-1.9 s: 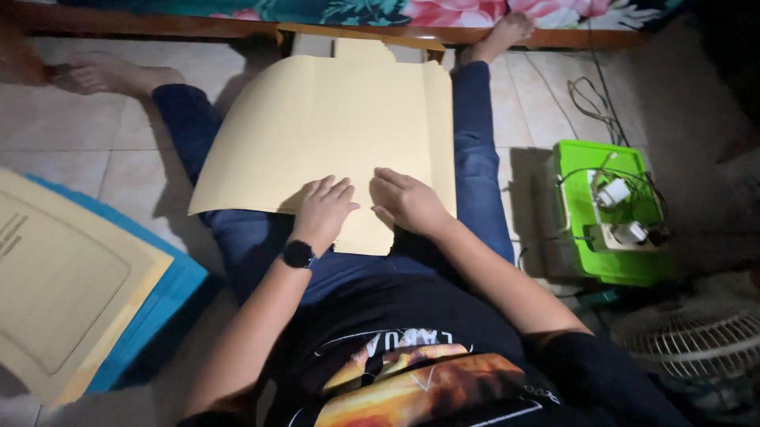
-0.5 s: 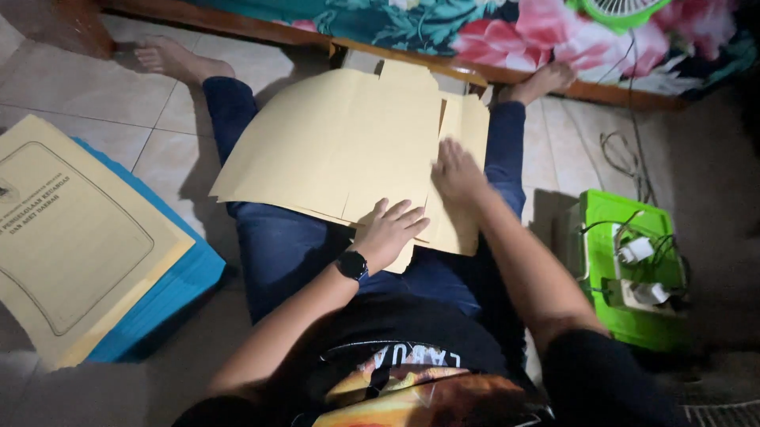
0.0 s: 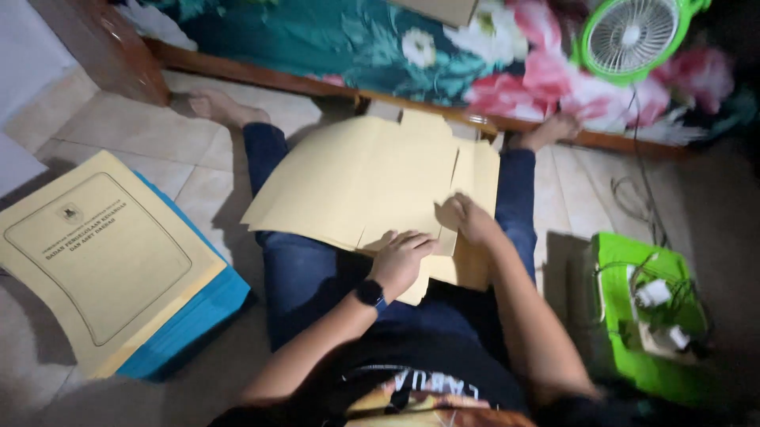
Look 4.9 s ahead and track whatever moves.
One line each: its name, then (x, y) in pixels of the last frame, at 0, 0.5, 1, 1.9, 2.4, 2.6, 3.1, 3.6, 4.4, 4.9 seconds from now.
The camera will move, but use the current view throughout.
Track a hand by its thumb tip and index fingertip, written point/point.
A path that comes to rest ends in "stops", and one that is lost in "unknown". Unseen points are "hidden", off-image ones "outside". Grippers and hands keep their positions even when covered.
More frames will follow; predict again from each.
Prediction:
yellow paper folder: (368, 184) (432, 200) (399, 214) (402, 212) (393, 208) (416, 159) (28, 247) (43, 278) (121, 259) (121, 259)
yellow paper folder: hidden (366, 149) (366, 149) (366, 149) (366, 149) (366, 149) (366, 149) (366, 149) (366, 149) (415, 198)
left hand: (419, 252)/(439, 245) (348, 197)/(353, 198) (368, 199)/(349, 175) (397, 260)/(383, 219) (328, 249)/(341, 240) (300, 251)/(306, 236) (55, 343)/(29, 339) (113, 355)/(64, 344) (170, 312)/(155, 308) (383, 286)/(384, 243)
right hand: (454, 204)/(456, 197) (506, 202)/(509, 186) (460, 210)/(462, 201) (453, 217)/(474, 201) (528, 214)/(541, 192) (440, 209)/(458, 182) (220, 227)/(217, 216) (193, 264)/(185, 242) (332, 249)/(320, 221) (412, 296)/(418, 249)

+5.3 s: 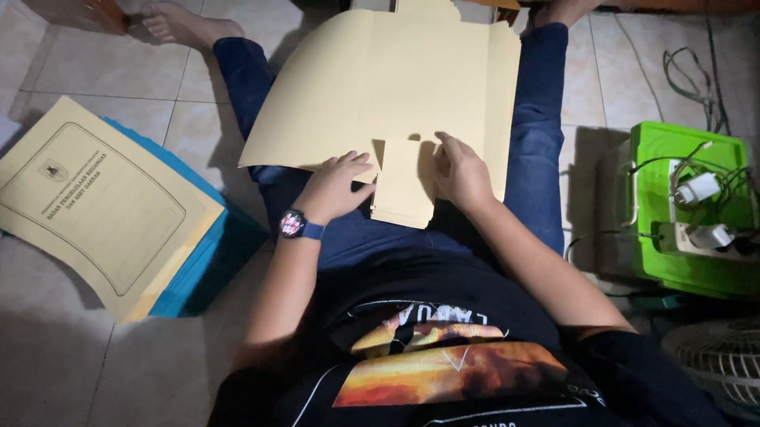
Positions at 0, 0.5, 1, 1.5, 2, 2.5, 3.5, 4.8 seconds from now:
yellow paper folder: (389, 101) (385, 100) (371, 95) (350, 103) (351, 106) (388, 106) (385, 139) (380, 91)
left hand: (374, 187)/(372, 170) (395, 175)/(399, 159) (394, 155)/(404, 135) (390, 192)/(428, 177) (394, 191)/(430, 178) (387, 176)/(409, 165) (347, 125)/(334, 102) (268, 203)/(280, 191)
right hand: (440, 172)/(437, 136) (431, 178)/(426, 156) (488, 131)/(522, 98) (429, 178)/(433, 144) (448, 68)/(460, 49) (523, 117)/(525, 95) (408, 129)/(412, 105) (469, 119)/(499, 95)

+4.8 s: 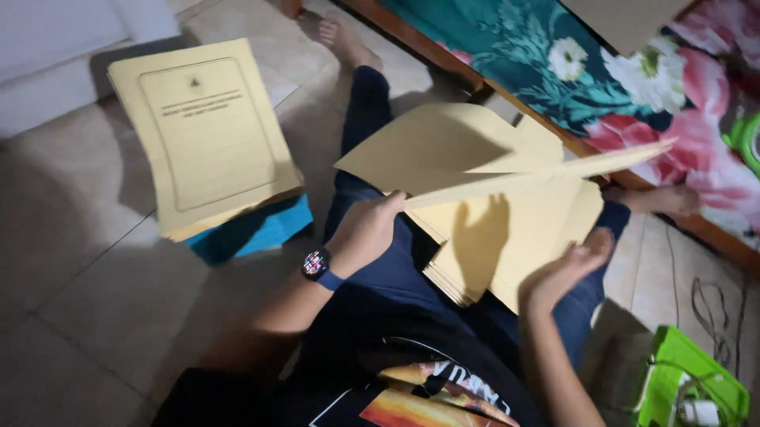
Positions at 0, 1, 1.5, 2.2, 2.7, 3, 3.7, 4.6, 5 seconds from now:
yellow paper folder: (528, 178) (212, 127) (222, 124) stops
yellow paper folder: (475, 160) (475, 160) (475, 160) (499, 184) (489, 179) (492, 181) (494, 185) (483, 182) (470, 173)
left hand: (393, 206)/(408, 202) (218, 223)/(183, 200) (333, 200)/(304, 175) (455, 270)/(473, 227) (451, 270)/(471, 219) (463, 243)/(475, 215) (481, 250)/(495, 239) (476, 254)/(495, 251) (474, 261)/(506, 262)
right hand: (580, 239)/(613, 236) (274, 195)/(288, 157) (395, 202)/(390, 180) (471, 284)/(496, 244) (490, 271)/(492, 254) (495, 262)/(500, 248) (504, 273)/(503, 250) (541, 271)/(561, 257) (524, 239)/(545, 219)

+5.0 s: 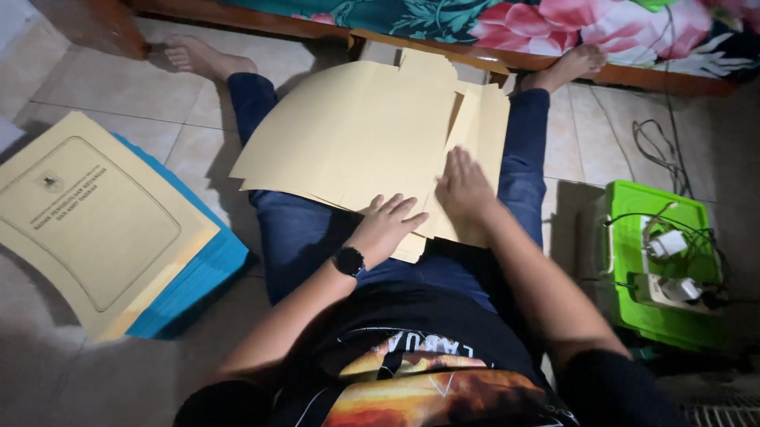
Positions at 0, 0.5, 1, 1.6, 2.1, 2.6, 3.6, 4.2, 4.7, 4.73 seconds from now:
yellow paper folder: (362, 142) (359, 143) (458, 158) (390, 180) (393, 187) (405, 178) (353, 80) (40, 243) stops
left hand: (400, 227)/(428, 213) (404, 210)/(425, 207) (342, 186)/(352, 181) (320, 164)/(286, 137) (350, 158)/(342, 139) (393, 204)/(378, 167) (263, 244)/(278, 245) (88, 332)/(36, 332) (119, 331)/(81, 335) (118, 332)/(81, 336)
right hand: (440, 179)/(451, 150) (462, 150)/(463, 143) (535, 162)/(539, 149) (477, 171)/(473, 153) (417, 126)/(431, 105) (453, 176)/(473, 155) (384, 182)/(375, 162) (176, 229)/(174, 206) (193, 260)/(182, 228) (193, 261)/(182, 228)

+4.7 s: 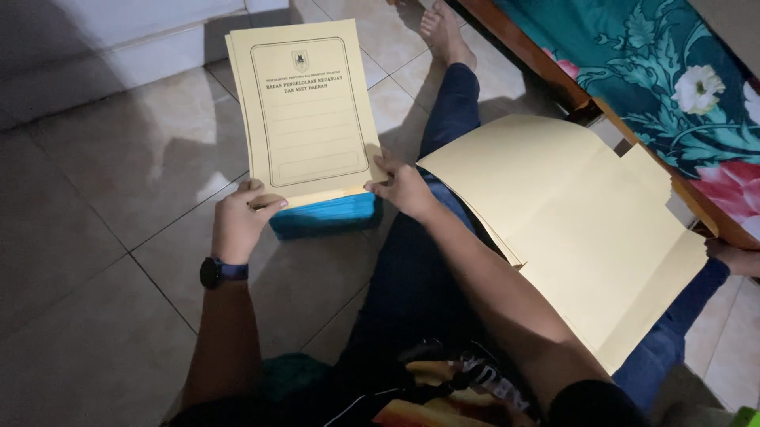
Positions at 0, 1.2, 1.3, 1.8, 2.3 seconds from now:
yellow paper folder: (309, 109) (394, 129) stops
yellow paper folder: (568, 231) (593, 208) (595, 212) (593, 212) (585, 211)
left hand: (291, 203)/(263, 185) (538, 301)/(565, 267) (533, 299)/(558, 262) (535, 295)/(555, 252) (550, 279)/(570, 260)
right hand: (369, 190)/(377, 158) (554, 316)/(588, 291) (552, 318)/(589, 287) (561, 311)/(589, 288) (587, 302)/(606, 277)

